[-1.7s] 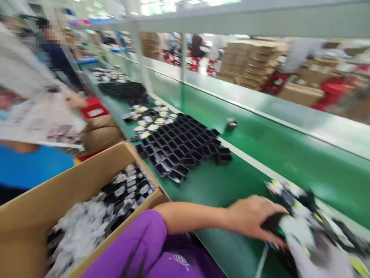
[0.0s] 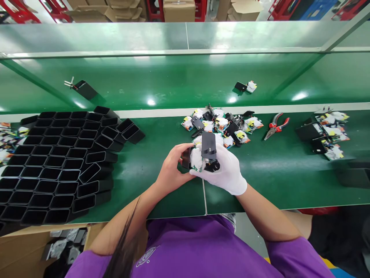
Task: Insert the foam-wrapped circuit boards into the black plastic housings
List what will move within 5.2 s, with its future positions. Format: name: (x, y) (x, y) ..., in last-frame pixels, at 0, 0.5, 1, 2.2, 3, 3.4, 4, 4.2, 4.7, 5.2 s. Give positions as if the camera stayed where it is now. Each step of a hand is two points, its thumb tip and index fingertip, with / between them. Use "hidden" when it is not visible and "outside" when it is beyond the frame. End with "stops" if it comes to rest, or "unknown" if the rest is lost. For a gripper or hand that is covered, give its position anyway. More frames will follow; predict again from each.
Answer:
black plastic housing: (186, 158) (186, 159) (187, 161) (188, 157) (190, 156) (189, 155) (165, 145) (163, 146) (159, 151) (155, 84)
foam-wrapped circuit board with plug cap: (201, 155) (200, 157) (200, 160) (190, 154) (184, 149) (183, 148) hidden hidden hidden hidden
left hand: (195, 167)/(194, 147) (196, 169)/(194, 147) (197, 171)/(194, 148) (192, 161)/(192, 144) (191, 155)/(192, 142) (191, 153)/(194, 141) (164, 139)/(181, 133) (163, 144)/(180, 136) (161, 137)/(179, 142) (155, 129)/(160, 125)
right hand: (190, 168)/(197, 151) (193, 171)/(198, 163) (194, 173)/(195, 161) (186, 165)/(185, 140) (189, 158)/(187, 137) (189, 157)/(188, 136) (194, 153)/(197, 126) (197, 151)/(193, 132) (177, 162)/(176, 138) (177, 93)/(180, 84)

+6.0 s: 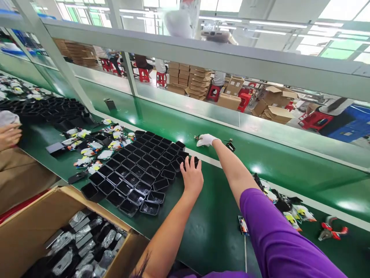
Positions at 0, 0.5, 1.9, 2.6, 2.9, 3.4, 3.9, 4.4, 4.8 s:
black plastic housing: (193, 161) (200, 167) (246, 224) (241, 227) (240, 227) (243, 229) (242, 229) (239, 224) (238, 223)
foam-wrapped circuit board with plug cap: (198, 139) (262, 165) (295, 229) (278, 231) (276, 231) (274, 233) (273, 233) (275, 227) (271, 224)
left hand: (198, 170)/(201, 161) (205, 174)/(212, 169) (261, 247)/(251, 215) (249, 240)/(258, 220) (248, 241)/(257, 219) (251, 244)/(260, 221) (252, 245)/(259, 221) (250, 243)/(254, 218) (252, 242)/(251, 216)
right hand: (195, 141)/(198, 142) (257, 153)/(245, 152) (282, 242)/(281, 221) (257, 244)/(266, 222) (253, 243)/(263, 222) (254, 245)/(266, 226) (253, 244)/(268, 228) (254, 236)/(265, 221) (250, 236)/(259, 217)

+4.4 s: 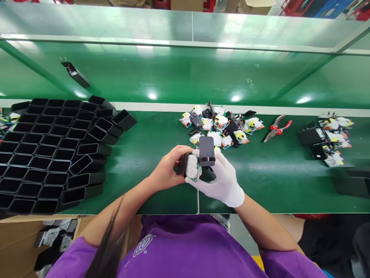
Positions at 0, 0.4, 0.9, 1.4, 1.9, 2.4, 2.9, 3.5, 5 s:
black plastic housing: (183, 164) (184, 163) (186, 161) (190, 170) (194, 166) (191, 168) (192, 167) (192, 168) (196, 175)
foam-wrapped circuit board with plug cap: (197, 162) (194, 160) (193, 154) (200, 160) (216, 162) (210, 166) (208, 165) (207, 166) (212, 164)
left hand: (193, 176)/(194, 154) (195, 175)/(193, 152) (195, 172)/(193, 148) (199, 181)/(198, 158) (199, 182)/(199, 157) (201, 183)/(201, 157) (202, 180)/(201, 156) (199, 177)/(199, 155) (202, 179)/(199, 157)
right hand: (189, 173)/(192, 158) (186, 174)/(189, 155) (185, 167)/(184, 145) (191, 163)/(188, 157) (216, 149)/(211, 148) (206, 157)/(202, 154) (204, 156)/(200, 153) (202, 157)/(197, 156) (200, 166)/(196, 161)

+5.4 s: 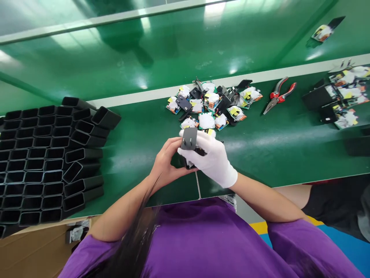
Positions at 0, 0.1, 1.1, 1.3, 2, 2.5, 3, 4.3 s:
black plastic housing: (186, 158) (180, 155) (167, 162) (165, 165) (154, 166) (123, 138) (122, 139) (16, 92)
foam-wrapped circuit board with plug cap: (189, 144) (181, 141) (174, 136) (172, 140) (174, 138) hidden hidden hidden
left hand: (197, 166)/(187, 143) (192, 162)/(183, 139) (177, 151)/(183, 133) (177, 149)/(183, 134) (178, 152)/(181, 133) (136, 125)/(148, 128) (134, 120)/(144, 124) (148, 123)/(149, 115)
right hand: (180, 149)/(178, 141) (177, 155)/(174, 133) (171, 155)/(169, 128) (172, 156)/(169, 129) (175, 151)/(173, 124) (184, 145)/(175, 126) (141, 140)/(141, 120) unknown

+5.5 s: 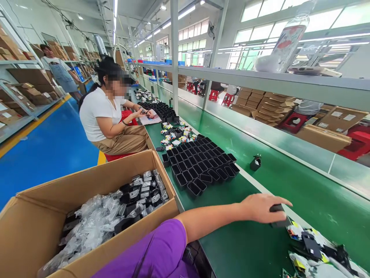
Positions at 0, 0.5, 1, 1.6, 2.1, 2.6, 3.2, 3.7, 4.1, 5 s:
black plastic housing: (278, 215) (282, 233) (287, 258) (284, 258) (269, 233) (286, 254) (287, 263) (286, 265) stops
left hand: (285, 215)/(287, 204) outside/(342, 270) outside/(317, 272) outside/(305, 267) (275, 248)/(280, 231) (287, 274)/(296, 252) outside/(305, 264) outside/(307, 269) outside/(308, 270) outside/(309, 269)

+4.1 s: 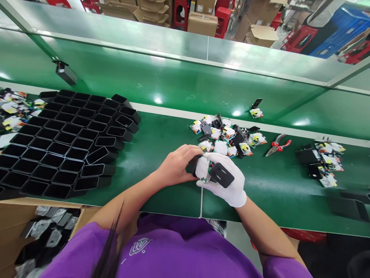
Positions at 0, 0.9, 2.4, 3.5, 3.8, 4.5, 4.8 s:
black plastic housing: (194, 165) (194, 165) (203, 156) (201, 153) (200, 154) (177, 139) (176, 143)
foam-wrapped circuit board with plug cap: (208, 170) (208, 171) (206, 161) (203, 159) (203, 160) hidden hidden
left hand: (199, 172)/(203, 157) (201, 173)/(203, 156) (200, 162)/(203, 146) (199, 153)/(203, 140) (200, 155)/(204, 141) (174, 136)/(189, 134) (173, 134)/(189, 139)
right hand: (195, 180)/(205, 155) (193, 181)/(202, 155) (195, 167)/(201, 138) (195, 158)/(200, 135) (196, 158)/(200, 136) (203, 155)/(198, 150) (200, 160)/(200, 144)

